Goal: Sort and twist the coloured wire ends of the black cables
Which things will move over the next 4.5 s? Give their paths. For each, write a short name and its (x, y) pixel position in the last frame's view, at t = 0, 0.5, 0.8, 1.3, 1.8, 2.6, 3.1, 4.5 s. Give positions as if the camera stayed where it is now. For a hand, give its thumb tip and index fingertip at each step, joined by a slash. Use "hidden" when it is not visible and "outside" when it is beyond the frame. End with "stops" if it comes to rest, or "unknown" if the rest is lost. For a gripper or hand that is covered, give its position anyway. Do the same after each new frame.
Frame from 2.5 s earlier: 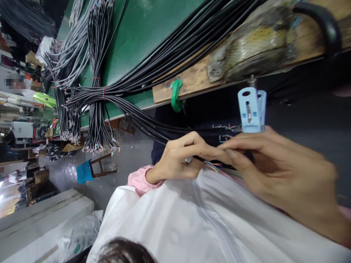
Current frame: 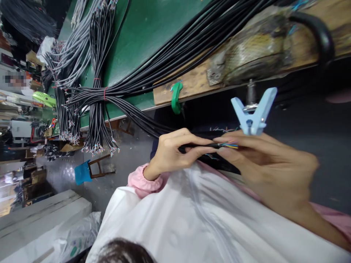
black cables with coloured wire ends: (204, 146) (205, 149) (200, 149) (194, 153) (202, 150) (214, 137) (217, 136) (176, 149)
left hand: (226, 154)/(213, 145) (224, 162)/(227, 141) (214, 151)/(219, 151) (210, 154)/(195, 166) (231, 159)/(213, 156) (284, 149)/(227, 149) (280, 149)/(234, 145) (162, 133)/(151, 132)
right hand: (211, 146)/(214, 145) (217, 151)/(217, 154) (207, 147)/(208, 154) (244, 141)/(226, 149) (229, 142)/(219, 153) (275, 86)/(229, 112) unknown

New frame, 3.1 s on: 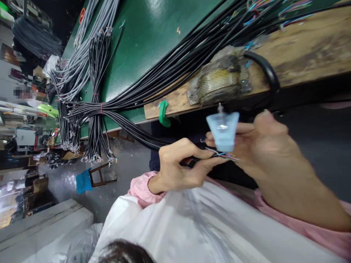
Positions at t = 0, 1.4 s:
black cables with coloured wire ends: (197, 153) (170, 160)
left hand: (243, 167)/(213, 161) (156, 145)/(147, 143)

